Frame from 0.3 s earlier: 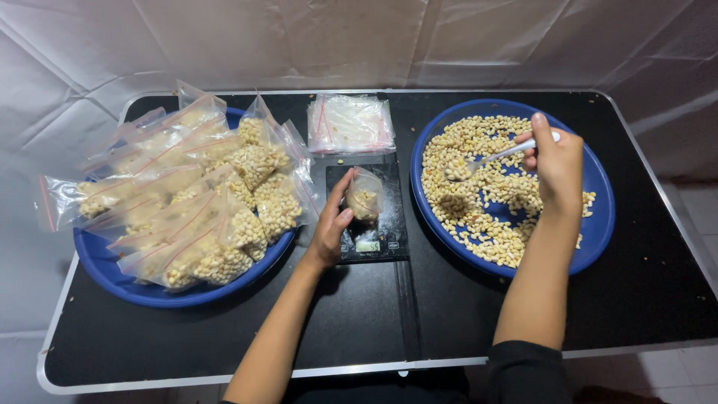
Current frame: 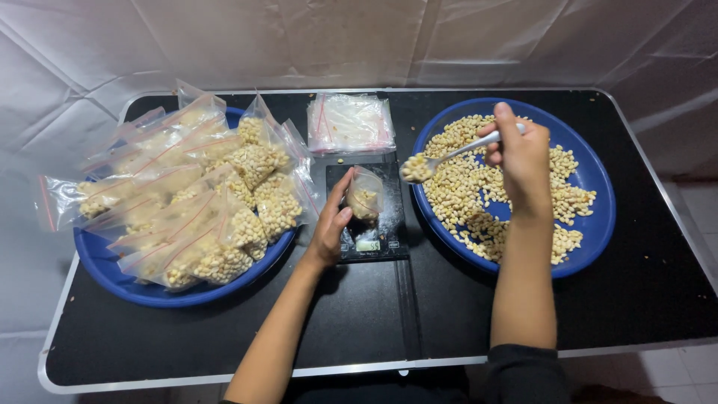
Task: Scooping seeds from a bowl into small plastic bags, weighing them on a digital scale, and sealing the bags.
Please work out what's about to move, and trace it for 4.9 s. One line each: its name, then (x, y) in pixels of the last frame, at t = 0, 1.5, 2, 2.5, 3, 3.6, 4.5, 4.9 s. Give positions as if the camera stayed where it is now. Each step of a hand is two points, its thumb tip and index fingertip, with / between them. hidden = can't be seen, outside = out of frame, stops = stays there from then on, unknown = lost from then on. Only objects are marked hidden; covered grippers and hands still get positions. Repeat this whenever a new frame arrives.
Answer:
metal spoon: (460, 150) (412, 163) (424, 157) (492, 141) (501, 179) (503, 202) stops
small clear zip bag of seeds: (363, 196) (363, 195) (363, 197) (362, 196) (362, 197) (360, 205) (355, 210) (372, 207)
left hand: (350, 212)/(354, 170) (348, 210)/(352, 169) (349, 211)/(353, 169) (347, 209)/(351, 169) (347, 208)/(349, 166) (351, 195)/(343, 168) (340, 189)/(344, 181) (344, 191)/(350, 192)
right hand: (499, 104)/(477, 132) (437, 122)/(422, 151) (463, 110)/(445, 138) (543, 97)/(514, 123) (517, 142)/(515, 166) (455, 181)/(461, 174) (377, 230)/(378, 228) (402, 189)/(400, 187)

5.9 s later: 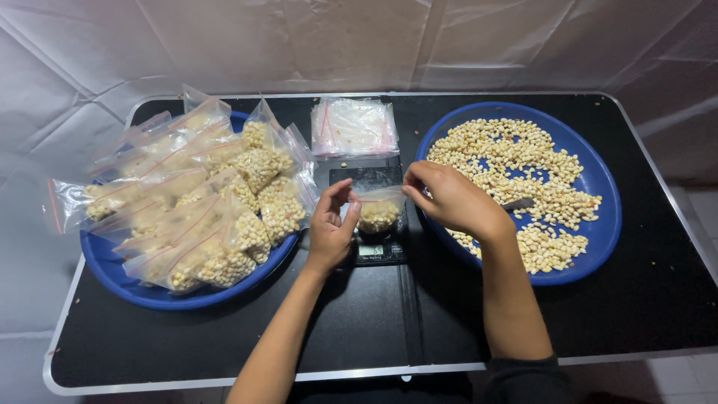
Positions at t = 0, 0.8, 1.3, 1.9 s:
right hand: (407, 190)/(410, 193) (392, 205)/(394, 195) (373, 215)/(375, 208) (397, 199)/(401, 201)

